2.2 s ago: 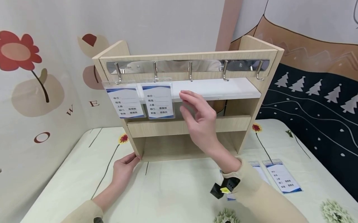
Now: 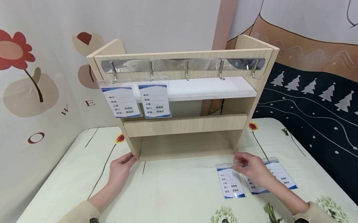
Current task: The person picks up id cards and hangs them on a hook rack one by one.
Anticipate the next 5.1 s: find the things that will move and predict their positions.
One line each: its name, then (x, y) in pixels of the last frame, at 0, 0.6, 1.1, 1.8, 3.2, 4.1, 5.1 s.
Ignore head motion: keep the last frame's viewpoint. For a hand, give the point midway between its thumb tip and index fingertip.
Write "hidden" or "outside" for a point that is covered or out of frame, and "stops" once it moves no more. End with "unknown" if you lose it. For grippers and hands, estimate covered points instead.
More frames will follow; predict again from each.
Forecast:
blue and white ID card in clear sleeve: (230, 182) (230, 182) (230, 182) (231, 183) (228, 183) (218, 177) (210, 154)
right hand: (229, 161) (227, 167) (226, 168) (225, 169) (223, 165) (218, 158) (213, 141)

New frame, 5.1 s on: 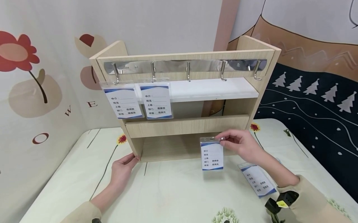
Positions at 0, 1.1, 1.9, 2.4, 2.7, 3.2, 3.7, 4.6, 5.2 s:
blue and white ID card in clear sleeve: (212, 155) (201, 134) (195, 115) (190, 105) (190, 102) (190, 101) stops
right hand: (214, 141) (206, 118) (201, 97) (195, 88) (193, 85) (193, 82) (192, 82) (191, 84) (197, 94)

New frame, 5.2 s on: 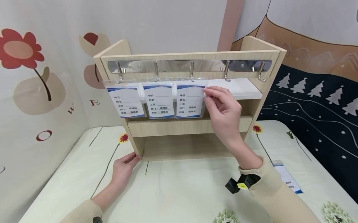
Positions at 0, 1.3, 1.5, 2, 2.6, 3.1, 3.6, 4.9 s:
right hand: (200, 94) (238, 152) (248, 152) (255, 157) (255, 162) (254, 166) stops

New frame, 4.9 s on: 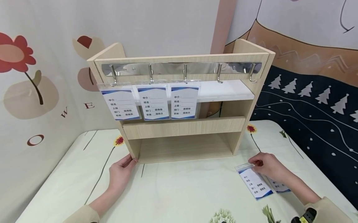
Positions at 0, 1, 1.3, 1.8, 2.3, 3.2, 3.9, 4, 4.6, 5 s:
blue and white ID card in clear sleeve: (255, 181) (255, 182) (256, 182) (257, 182) (250, 177) (249, 176) (243, 165) (241, 164) (233, 143) (231, 135)
right hand: (246, 166) (246, 166) (246, 167) (245, 166) (243, 160) (243, 157) (240, 150) (240, 149) (239, 134) (240, 125)

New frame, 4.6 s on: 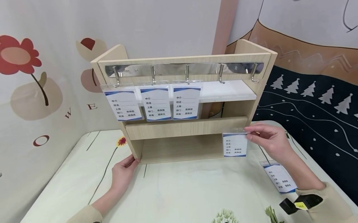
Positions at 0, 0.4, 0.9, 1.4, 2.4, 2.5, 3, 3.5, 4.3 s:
blue and white ID card in clear sleeve: (235, 143) (234, 135) (237, 124) (231, 116) (219, 103) (219, 103) (220, 103) (222, 105) (224, 108)
right hand: (242, 134) (242, 125) (245, 111) (240, 101) (229, 88) (229, 87) (229, 86) stops

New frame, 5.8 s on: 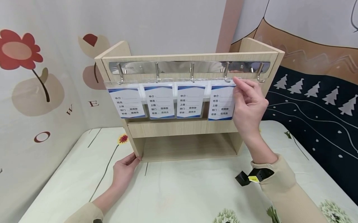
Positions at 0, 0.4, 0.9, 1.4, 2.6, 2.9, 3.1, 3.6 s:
right hand: (231, 82) (232, 83) (246, 95) (258, 115) (272, 145) (274, 147) (275, 150) (276, 157)

